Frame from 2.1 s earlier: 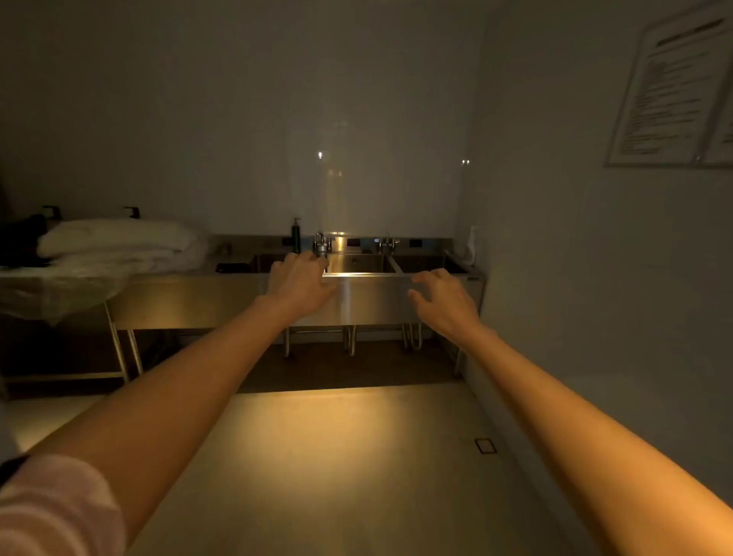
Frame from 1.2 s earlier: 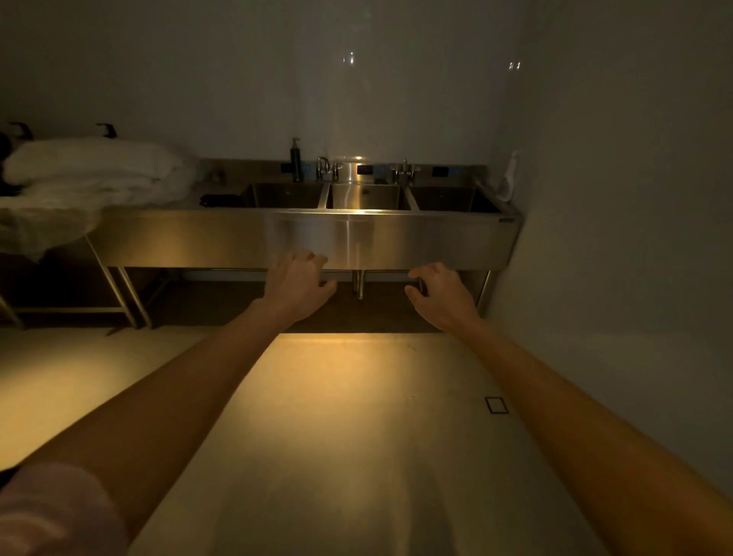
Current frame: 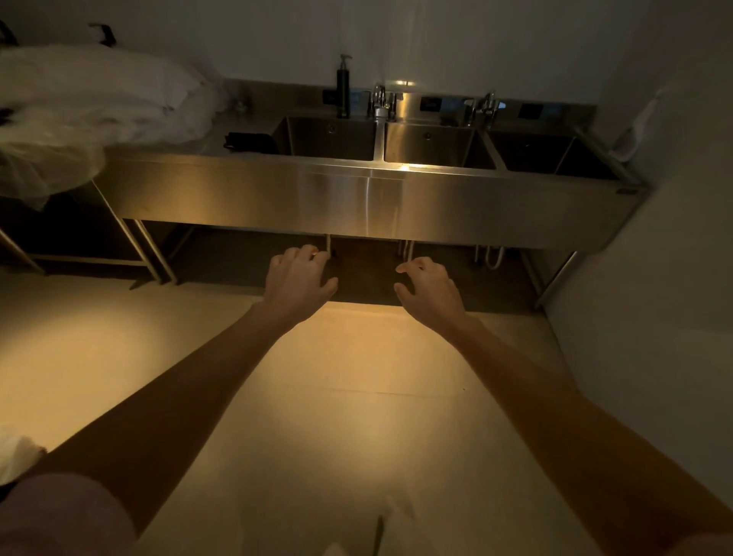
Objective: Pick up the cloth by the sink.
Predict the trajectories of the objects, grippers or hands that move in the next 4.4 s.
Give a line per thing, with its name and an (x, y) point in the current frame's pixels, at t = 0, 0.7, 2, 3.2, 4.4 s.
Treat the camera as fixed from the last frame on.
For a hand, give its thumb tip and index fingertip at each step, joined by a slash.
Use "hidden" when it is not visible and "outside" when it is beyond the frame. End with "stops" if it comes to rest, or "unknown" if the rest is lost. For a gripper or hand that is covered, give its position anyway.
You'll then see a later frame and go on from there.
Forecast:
left hand: (336, 275)/(327, 251) (356, 196)/(348, 181) (272, 150)/(267, 141) (243, 119)/(238, 114) (248, 109)/(247, 104)
right hand: (396, 282)/(399, 265) (399, 194)/(399, 186) (305, 157)/(308, 154) (273, 127)/(275, 124) (270, 113)/(275, 109)

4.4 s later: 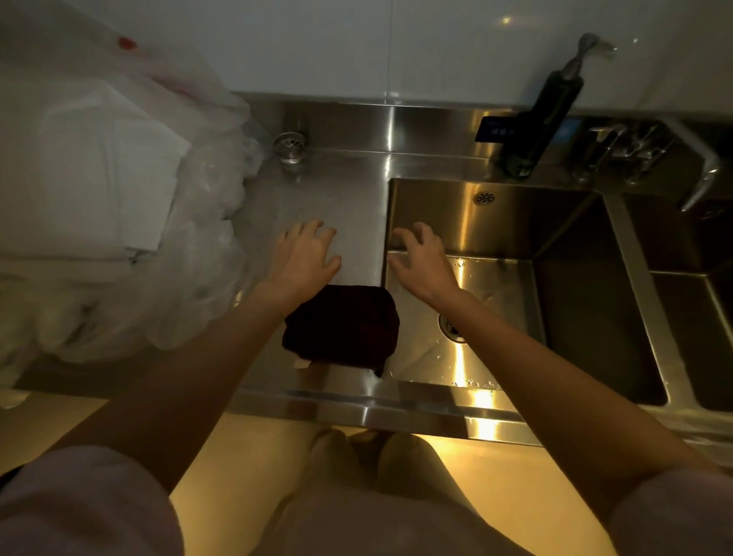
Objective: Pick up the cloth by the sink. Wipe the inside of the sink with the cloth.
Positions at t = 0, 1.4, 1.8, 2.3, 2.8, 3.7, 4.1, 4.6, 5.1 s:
dark brown cloth: (342, 327) (334, 321) (357, 324) (427, 312) (642, 483) outside outside outside outside
left hand: (337, 254)/(330, 226) (324, 264)/(339, 242) (343, 258)/(359, 239) (407, 254)/(427, 227) (593, 357)/(635, 311) outside outside outside outside
right hand: (391, 255)/(398, 229) (342, 314)/(370, 298) (372, 320)/(395, 296) (442, 304)/(491, 284) (682, 460)/outside outside outside outside outside

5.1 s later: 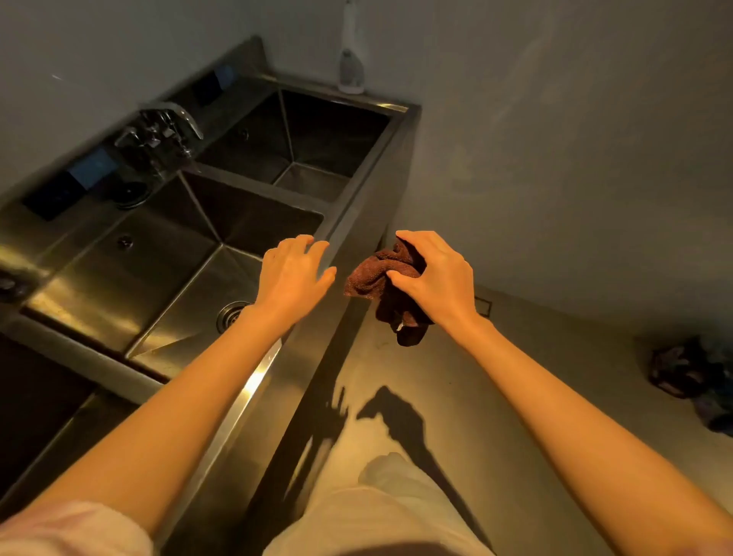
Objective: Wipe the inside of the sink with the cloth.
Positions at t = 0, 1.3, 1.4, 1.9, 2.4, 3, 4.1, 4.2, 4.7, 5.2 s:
dark brown cloth: (389, 288) (257, 164) (242, 171) (201, 217) (193, 288) (169, 332) (185, 337) (183, 335) (175, 333) (159, 343)
left hand: (332, 267)/(322, 241) (213, 203)/(193, 190) (200, 212)/(178, 200) (173, 262)/(146, 256) (149, 319)/(130, 316) (137, 330)/(128, 331) (138, 325)/(137, 333) stops
right hand: (390, 270)/(397, 231) (251, 149)/(240, 112) (237, 159)/(223, 124) (196, 211)/(173, 188) (189, 286)/(164, 275) (161, 327)/(144, 315) (194, 352)/(169, 329) (190, 346)/(166, 327) (183, 342)/(162, 331) (170, 350)/(143, 342)

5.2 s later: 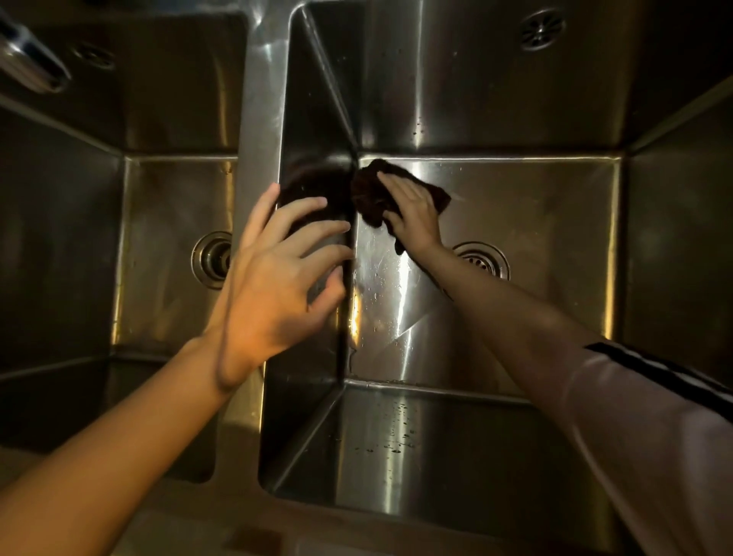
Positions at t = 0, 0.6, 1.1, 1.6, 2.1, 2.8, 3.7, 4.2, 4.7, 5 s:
dark brown cloth: (392, 197) (390, 198) (391, 193) (391, 221) (424, 229) (437, 221) (424, 233) (393, 228) (390, 195) (403, 276)
right hand: (388, 217)/(383, 177) (389, 216)/(383, 178) (394, 209)/(383, 165) (399, 237)/(380, 200) (427, 248)/(423, 210) (448, 239)/(437, 200) (440, 248)/(420, 213) (403, 242)/(385, 205) (396, 216)/(382, 174) (419, 286)/(396, 256)

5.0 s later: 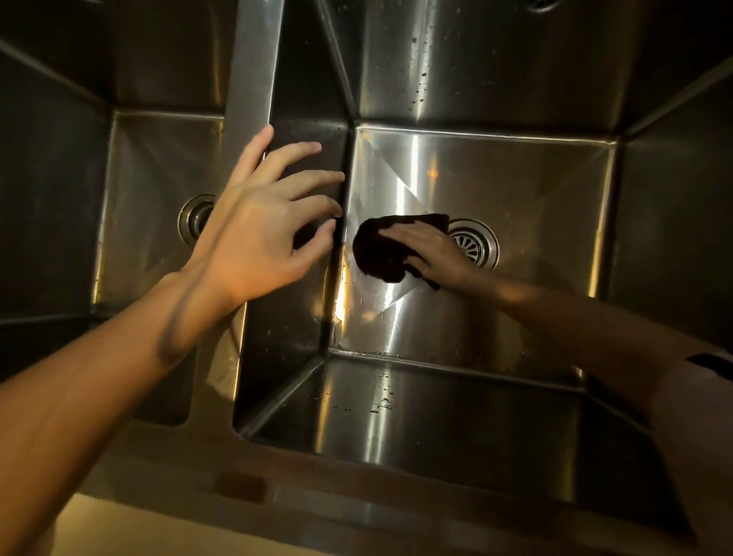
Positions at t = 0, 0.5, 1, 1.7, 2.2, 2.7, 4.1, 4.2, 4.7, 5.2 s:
dark brown cloth: (393, 248) (380, 261) (379, 242) (372, 280) (378, 260) (395, 298) (378, 343) (398, 343) (367, 309) (434, 304)
right hand: (409, 259)/(388, 227) (392, 276)/(372, 243) (384, 260)/(371, 219) (372, 298)/(361, 258) (385, 276)/(376, 236) (407, 311)/(396, 274) (393, 355)/(375, 327) (413, 343)/(395, 318) (376, 322)/(355, 291) (454, 315)/(440, 282)

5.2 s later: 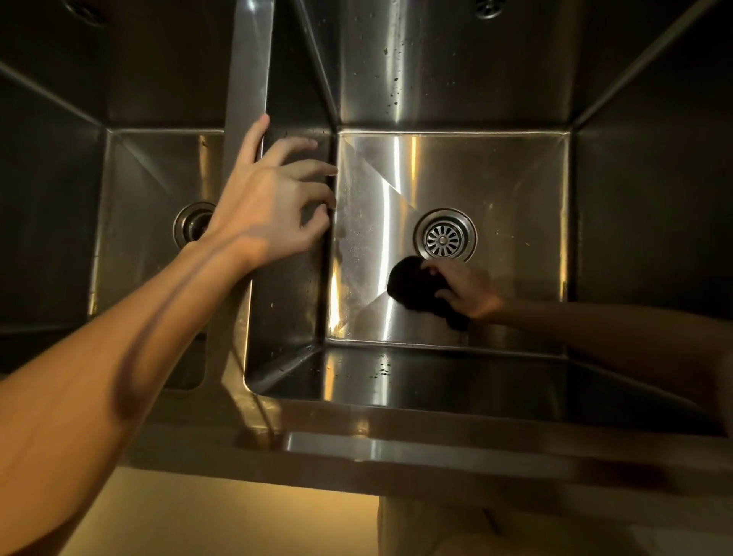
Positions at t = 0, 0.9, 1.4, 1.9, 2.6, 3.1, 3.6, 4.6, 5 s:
dark brown cloth: (421, 288) (455, 271) (414, 316) (450, 227) (421, 158) (467, 188) (515, 178) (492, 186) (539, 192)
left hand: (328, 204)/(328, 207) (330, 202)/(330, 206) (327, 201)/(325, 207) (328, 199)/(326, 204) (329, 200)/(328, 206) (328, 200)/(336, 189) (331, 203)/(341, 190) (331, 207)/(334, 200) (332, 210)/(334, 207)
right hand: (441, 296)/(425, 267) (471, 281)/(463, 250) (430, 320)/(411, 295) (469, 237)/(462, 209) (439, 162)/(433, 133) (481, 198)/(487, 169) (524, 190)/(546, 166) (496, 195)/(521, 175) (543, 207)/(575, 201)

